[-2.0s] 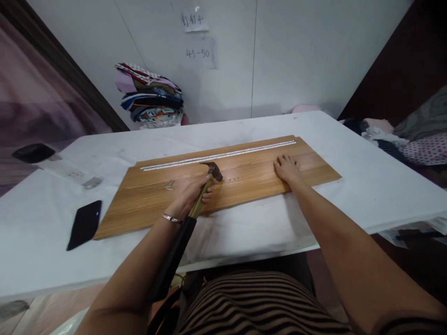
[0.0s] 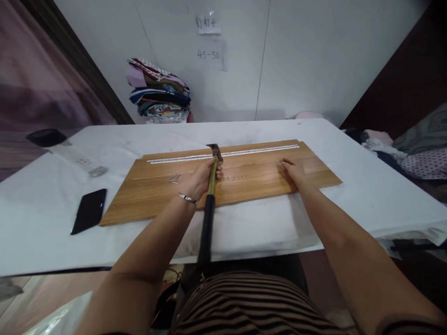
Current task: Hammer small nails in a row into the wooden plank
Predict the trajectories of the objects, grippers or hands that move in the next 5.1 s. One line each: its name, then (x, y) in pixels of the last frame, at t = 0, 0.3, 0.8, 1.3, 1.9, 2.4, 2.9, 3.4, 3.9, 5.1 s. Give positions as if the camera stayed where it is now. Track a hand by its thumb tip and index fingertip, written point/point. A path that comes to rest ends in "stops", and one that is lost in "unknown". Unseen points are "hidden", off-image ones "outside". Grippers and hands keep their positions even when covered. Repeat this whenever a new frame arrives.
claw hammer with yellow and black handle: (211, 194) (256, 195) (260, 210) (250, 208) (249, 210) (249, 207) stops
left hand: (217, 158)/(220, 162) (240, 159)/(245, 166) (204, 169)/(207, 171) (204, 173)/(203, 172) stops

